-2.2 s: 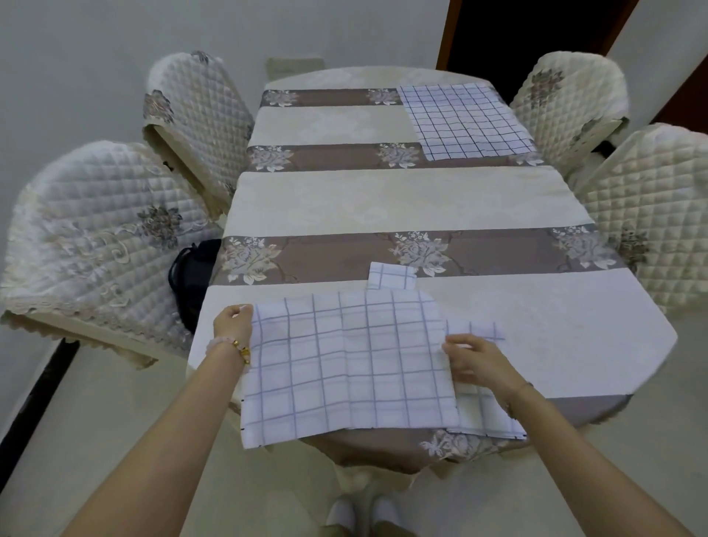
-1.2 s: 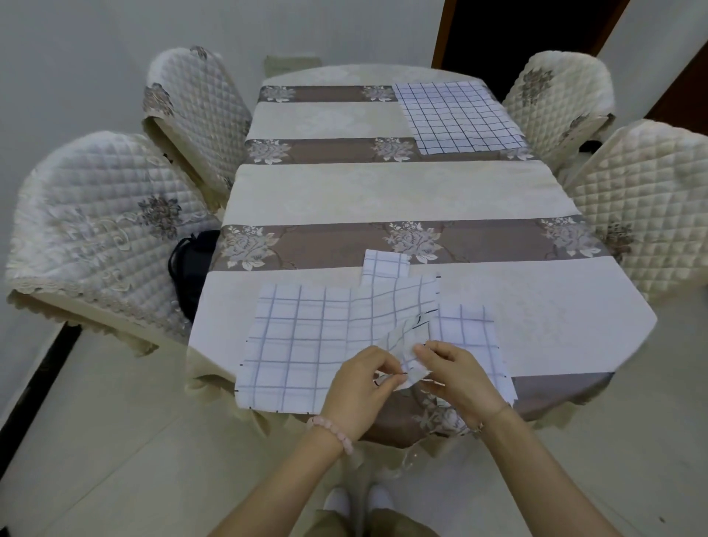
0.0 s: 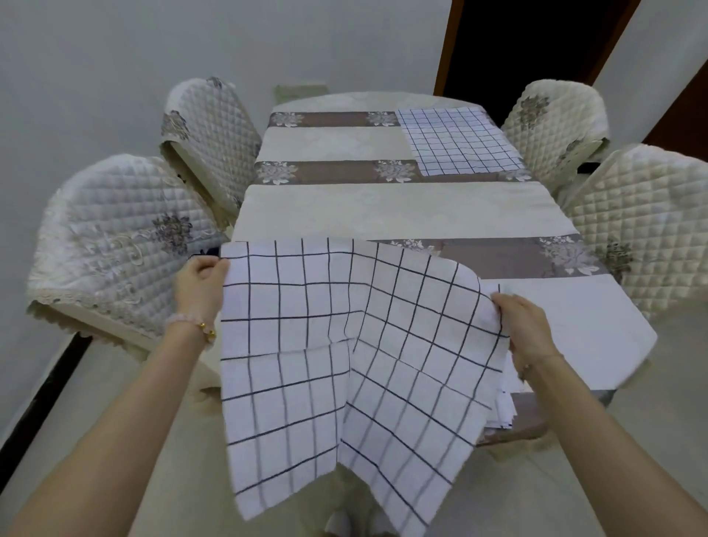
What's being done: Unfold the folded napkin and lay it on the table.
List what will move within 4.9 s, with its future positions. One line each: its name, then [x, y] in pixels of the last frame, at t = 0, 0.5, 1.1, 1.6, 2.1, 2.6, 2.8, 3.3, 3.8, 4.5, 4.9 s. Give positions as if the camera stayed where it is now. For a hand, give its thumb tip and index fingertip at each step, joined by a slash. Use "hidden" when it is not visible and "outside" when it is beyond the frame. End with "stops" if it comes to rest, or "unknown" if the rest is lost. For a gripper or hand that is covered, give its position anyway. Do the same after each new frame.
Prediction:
white grid-patterned napkin: [354, 360] [361, 390] [348, 376] [350, 382] [356, 379] [312, 386] [258, 442] outside outside outside outside
left hand: [226, 257]/[227, 260] [233, 306]/[232, 312] [231, 304]/[229, 310] [227, 373]/[224, 365] [222, 345]/[221, 339] [147, 387]/[143, 383] [78, 506]/[77, 502] outside outside outside outside
right hand: [490, 293]/[489, 305] [466, 298]/[467, 313] [453, 342]/[465, 345] [455, 345]/[466, 362] [482, 344]/[491, 361] [439, 321]/[433, 323] [359, 340]/[363, 350] [191, 406]/[192, 410] [8, 400]/[25, 401] outside [34, 203]/[41, 208]

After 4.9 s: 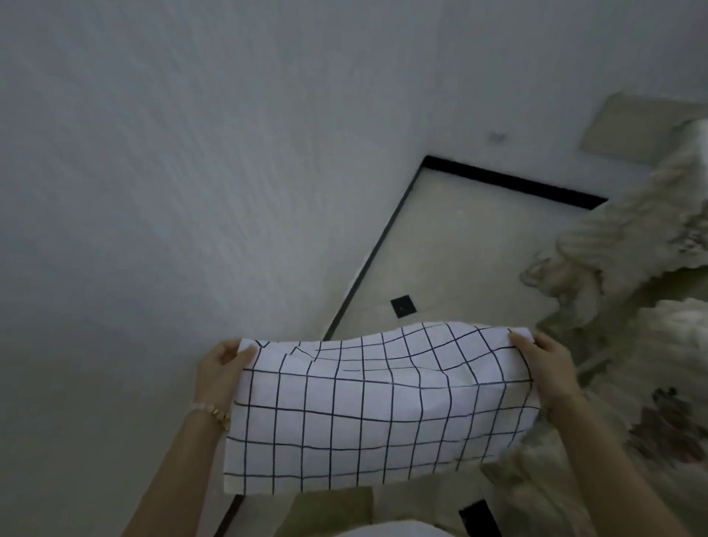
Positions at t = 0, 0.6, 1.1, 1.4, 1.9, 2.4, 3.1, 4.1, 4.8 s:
white grid-patterned napkin: [378, 403] [458, 222] [530, 123] [580, 110] outside outside outside outside outside
left hand: [256, 347]/[257, 345] [393, 164]/[394, 161] [473, 84]/[474, 84] [528, 79]/[530, 81] outside outside outside outside outside
right hand: [510, 336]/[505, 338] [586, 233]/[582, 237] [646, 129]/[637, 137] [675, 127]/[669, 128] outside outside outside outside outside

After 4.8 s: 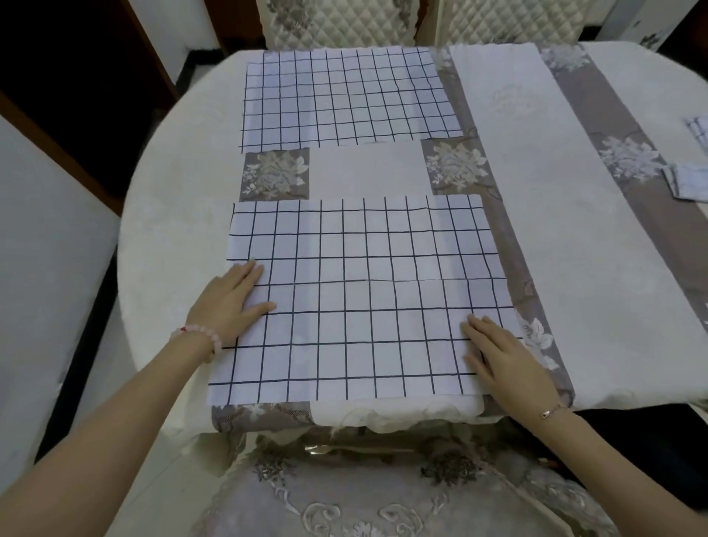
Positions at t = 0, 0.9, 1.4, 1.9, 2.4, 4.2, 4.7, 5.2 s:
left hand: [271, 301]/[257, 262] [316, 364]/[315, 337] [298, 382]/[299, 364] [328, 369]/[339, 362] outside outside outside unknown
right hand: [466, 351]/[466, 329] [416, 283]/[405, 262] [430, 257]/[425, 237] [544, 358]/[528, 366] outside unknown

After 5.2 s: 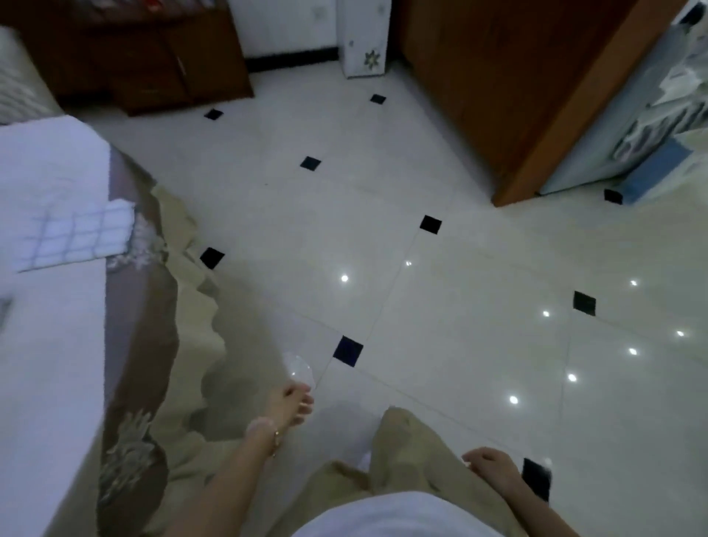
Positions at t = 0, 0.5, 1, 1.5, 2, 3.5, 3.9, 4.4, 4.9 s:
white grid-patterned napkin: [77, 236] [77, 236] [77, 236] [77, 236] [86, 232] [51, 167] [17, 166] [44, 208] [55, 213]

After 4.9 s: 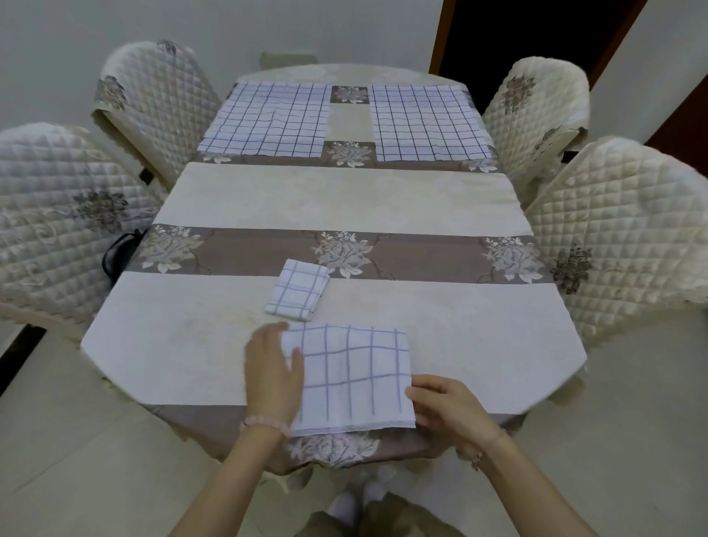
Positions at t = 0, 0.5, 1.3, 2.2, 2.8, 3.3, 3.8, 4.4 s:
white grid-patterned napkin: [348, 376] [335, 376] [344, 369] [361, 364] [341, 370] [327, 383] [366, 354] [367, 366]
left hand: [292, 348]/[284, 327] [420, 406]/[403, 365] [385, 373]/[396, 372] [245, 284]/[252, 293] [253, 342]/[241, 323] [423, 394]/[415, 370] [283, 290]/[283, 304] [239, 309]/[218, 323]
right hand: [406, 391]/[396, 386] [398, 376]/[388, 380] [406, 382]/[399, 364] [467, 299]/[458, 306] [436, 392]/[429, 391] [416, 369]/[411, 377] [466, 342]/[457, 341] [483, 295]/[477, 307]

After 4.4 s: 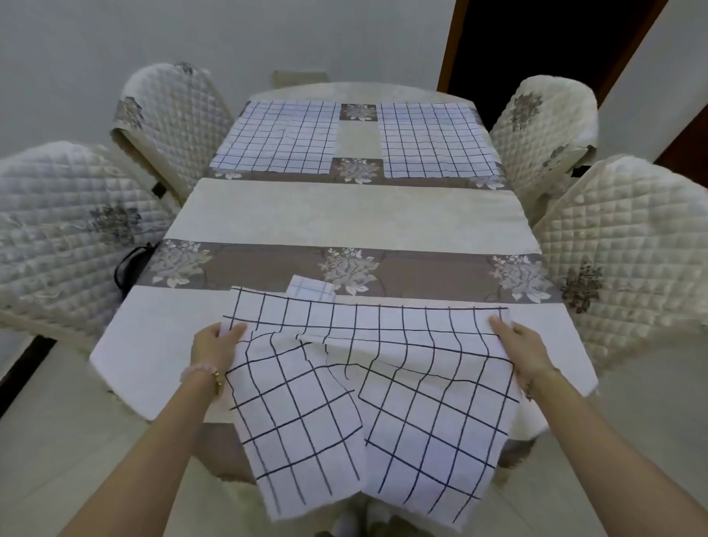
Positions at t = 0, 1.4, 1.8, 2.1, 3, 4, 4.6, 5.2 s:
white grid-patterned napkin: [371, 387] [415, 392] outside outside outside outside [700, 176] [543, 200]
left hand: [244, 326]/[223, 341] [268, 319]/[254, 346] [498, 393]/[483, 411] [613, 487]/[591, 495] outside outside [694, 179]/[687, 205] [570, 279]/[548, 294]
right hand: [489, 316]/[484, 327] [621, 403]/[608, 402] outside outside outside outside [665, 97]/[664, 105] [508, 113]/[487, 105]

